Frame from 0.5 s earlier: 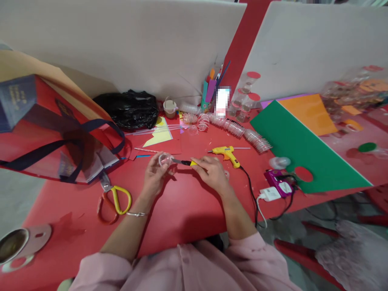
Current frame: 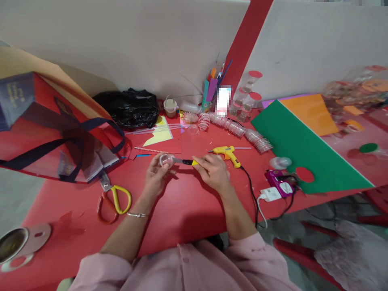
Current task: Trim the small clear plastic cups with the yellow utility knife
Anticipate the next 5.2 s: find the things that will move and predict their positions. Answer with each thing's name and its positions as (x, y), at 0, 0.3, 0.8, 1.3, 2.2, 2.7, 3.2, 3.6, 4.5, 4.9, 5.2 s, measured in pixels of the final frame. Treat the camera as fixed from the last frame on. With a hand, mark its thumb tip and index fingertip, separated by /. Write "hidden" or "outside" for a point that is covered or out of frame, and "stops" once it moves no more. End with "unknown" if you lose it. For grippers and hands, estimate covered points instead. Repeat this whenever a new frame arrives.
small clear plastic cup: (167, 161) (166, 160) (166, 161) (167, 161) (166, 160) (163, 162) (163, 161) (160, 162) (160, 165) stops
yellow utility knife: (193, 162) (193, 163) (194, 164) (195, 160) (194, 161) (190, 167) (189, 167) stops
left hand: (169, 164)/(164, 153) (169, 165)/(163, 153) (169, 165)/(164, 154) (169, 165)/(164, 153) (170, 165)/(163, 154) (168, 165)/(162, 155) (171, 163)/(163, 152) (172, 164)/(162, 152) (172, 168)/(162, 160) (171, 168)/(160, 160) (172, 167)/(159, 161)
right hand: (195, 165)/(192, 158) (195, 165)/(192, 159) (195, 165)/(192, 159) (195, 164)/(193, 155) (194, 165)/(192, 157) (189, 171)/(187, 164) stops

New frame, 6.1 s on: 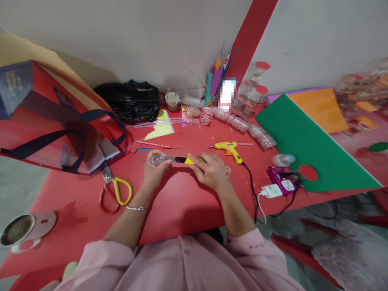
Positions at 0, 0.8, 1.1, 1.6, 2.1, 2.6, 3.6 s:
small clear plastic cup: (158, 159) (173, 163) (182, 168) stops
yellow utility knife: (188, 161) (193, 154) (192, 156) (192, 157) (190, 158) stops
pink mug with handle: (27, 230) (27, 230) (27, 230) (27, 230) (27, 230) (26, 231) (64, 212)
left hand: (171, 160)/(161, 156) (180, 167)/(174, 157) (187, 174)/(184, 163) (173, 195)/(173, 198) (69, 237)/(65, 244) (23, 242)/(25, 244) (55, 233)/(61, 228)
right hand: (191, 166)/(188, 155) (195, 159)/(195, 150) (193, 160)/(194, 153) (195, 158)/(195, 151) (195, 158)/(196, 152) (193, 161)/(194, 154) (192, 161)/(192, 156)

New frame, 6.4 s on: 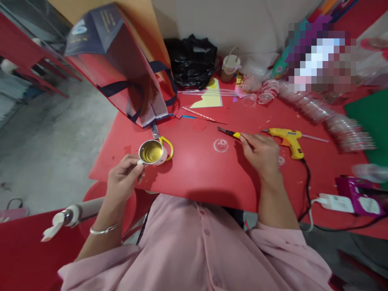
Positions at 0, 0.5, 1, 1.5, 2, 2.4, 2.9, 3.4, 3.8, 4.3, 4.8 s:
small clear plastic cup: (221, 145) (221, 145) (221, 145) (221, 145) (224, 127) (223, 125) (224, 125) (223, 121) stops
yellow utility knife: (237, 136) (237, 136) (237, 135) (238, 134) (256, 128) (247, 130) (245, 129) (242, 129) (243, 129) (252, 126) (243, 129)
pink mug with handle: (153, 153) (123, 150) stops
left hand: (143, 166)/(143, 166) (120, 159)/(120, 160) (118, 160)/(105, 159) (225, 154)/(221, 137) (235, 127)/(229, 119) (233, 128)/(225, 117) (229, 122)/(225, 117) (224, 115)/(226, 113) stops
right hand: (242, 139)/(240, 136) (242, 138)/(241, 135) (243, 138)/(241, 136) (239, 141)/(241, 128) (255, 133)/(255, 120) (246, 135)/(248, 122) (246, 135)/(245, 127) (242, 138)/(245, 125) (245, 137)/(247, 123) (251, 134)/(253, 121) (246, 136)/(246, 123)

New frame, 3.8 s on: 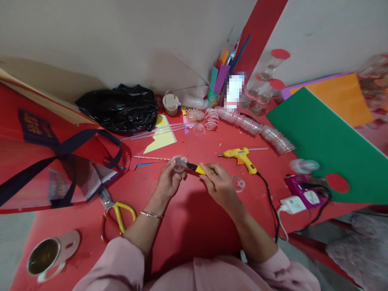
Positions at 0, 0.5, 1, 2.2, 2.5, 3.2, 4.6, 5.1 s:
yellow utility knife: (199, 169) (206, 163) (199, 169) (199, 169) (200, 169) (208, 163) (208, 171) (205, 167)
right hand: (203, 176)/(200, 163) (208, 171)/(206, 159) (204, 175)/(200, 164) (204, 174)/(199, 164) (205, 174)/(200, 163) (213, 170)/(210, 157) (211, 168)/(206, 176) (207, 173)/(203, 165)

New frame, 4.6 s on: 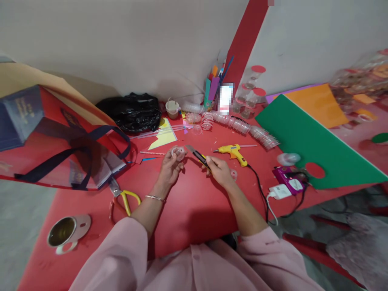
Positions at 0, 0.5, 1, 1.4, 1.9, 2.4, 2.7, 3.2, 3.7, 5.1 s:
yellow utility knife: (204, 161) (201, 157) (201, 156) (198, 159) (198, 160) (208, 152) (198, 159) (197, 159) (198, 159) (193, 161)
right hand: (206, 158)/(202, 166) (203, 161)/(200, 156) (204, 162)/(202, 153) (201, 164)/(198, 155) (201, 164)/(198, 155) (209, 158)/(208, 149) (201, 164)/(197, 155) (201, 164)/(199, 154) (200, 164)/(197, 155) (196, 166)/(192, 156)

